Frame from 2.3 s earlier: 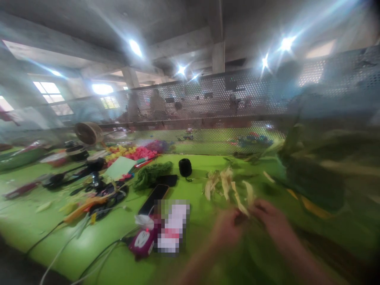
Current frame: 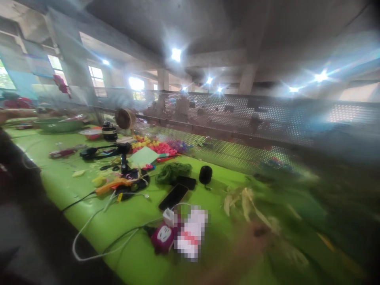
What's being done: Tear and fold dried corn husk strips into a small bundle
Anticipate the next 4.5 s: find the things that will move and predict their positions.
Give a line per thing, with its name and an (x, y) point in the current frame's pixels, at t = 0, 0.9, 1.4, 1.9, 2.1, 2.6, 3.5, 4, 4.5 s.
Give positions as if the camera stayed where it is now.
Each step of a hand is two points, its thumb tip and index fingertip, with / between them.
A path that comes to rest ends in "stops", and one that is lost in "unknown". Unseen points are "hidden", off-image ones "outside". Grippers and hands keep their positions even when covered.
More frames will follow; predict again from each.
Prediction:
small bundle of corn husk strips: (271, 226) (269, 220) (266, 223) (270, 226) (272, 227) (279, 233) (277, 230) (275, 233) (271, 227)
left hand: (277, 237)/(278, 236) (273, 231)/(273, 231) (269, 228)/(269, 225) (270, 236)/(273, 234) (275, 241)/(280, 238) (285, 248)/(287, 243) (279, 255)/(283, 258) (282, 251)/(285, 255) (276, 236)/(278, 241)

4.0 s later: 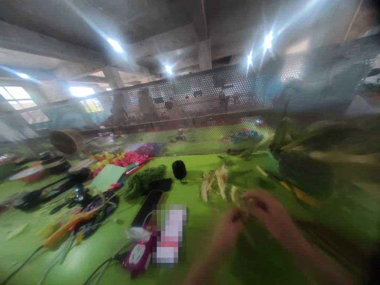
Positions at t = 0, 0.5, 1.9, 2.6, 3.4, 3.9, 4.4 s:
small bundle of corn husk strips: (240, 203) (236, 199) (232, 203) (230, 201) (232, 210) (232, 210) (234, 201)
left hand: (247, 216)/(251, 218) (240, 206)/(244, 209) (236, 204)/(236, 210) (236, 205)/(235, 208) (235, 207)/(234, 207) (232, 204)/(229, 205) (238, 207)/(237, 206)
right hand: (248, 201)/(246, 201) (243, 206)/(242, 212) (237, 216)/(235, 223) (241, 209)/(238, 214) (242, 217)/(233, 214) (238, 221)/(233, 222) (243, 206)/(243, 206)

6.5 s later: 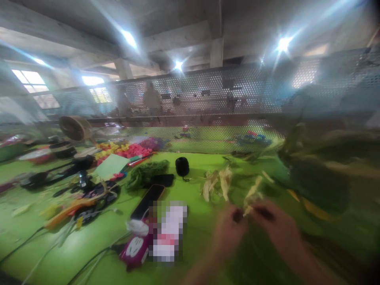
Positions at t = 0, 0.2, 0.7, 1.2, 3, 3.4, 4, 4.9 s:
small bundle of corn husk strips: (251, 202) (250, 201) (240, 206) (242, 204) (251, 207) (250, 206) (243, 216) (242, 217)
right hand: (252, 211)/(251, 211) (250, 210)/(250, 211) (241, 216)/(242, 221) (246, 217)/(244, 220) (246, 213)/(248, 217) unknown

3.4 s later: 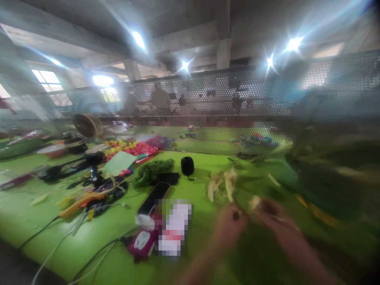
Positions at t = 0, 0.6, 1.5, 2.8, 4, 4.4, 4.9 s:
small bundle of corn husk strips: (255, 207) (249, 218) (247, 219) (247, 218) (236, 204) (238, 205) (224, 202)
left hand: (245, 218)/(246, 222) (240, 221)/(242, 223) (244, 224)/(245, 227) (248, 232)/(250, 227) (235, 201)/(233, 199) (240, 203)/(239, 205) (228, 196)/(227, 200)

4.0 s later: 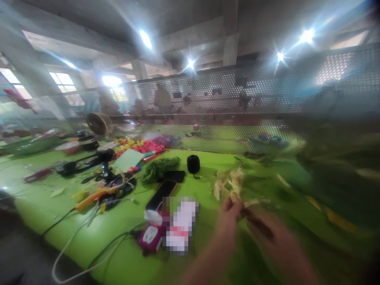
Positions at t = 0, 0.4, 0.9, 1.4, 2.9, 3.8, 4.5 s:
small bundle of corn husk strips: (243, 204) (246, 205) (232, 202) (249, 216) (247, 206) (246, 216) (248, 207)
left hand: (243, 201)/(241, 199) (249, 204)/(247, 205) (236, 195)/(235, 200) (260, 226)/(263, 226) unknown
right hand: (252, 225)/(247, 220) (249, 227)/(244, 231) unknown

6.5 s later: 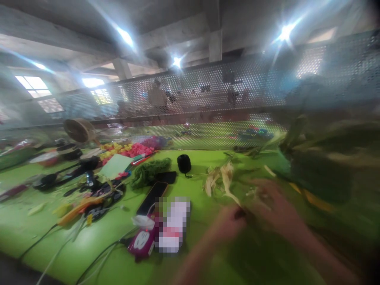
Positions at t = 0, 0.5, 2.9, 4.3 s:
small bundle of corn husk strips: (237, 203) (246, 204) (230, 198) (234, 206)
left hand: (252, 220)/(258, 216) (258, 233)/(262, 235) (237, 197)/(240, 200) (243, 207)/(240, 203)
right hand: (252, 202)/(251, 188) (253, 204)/(252, 209) unknown

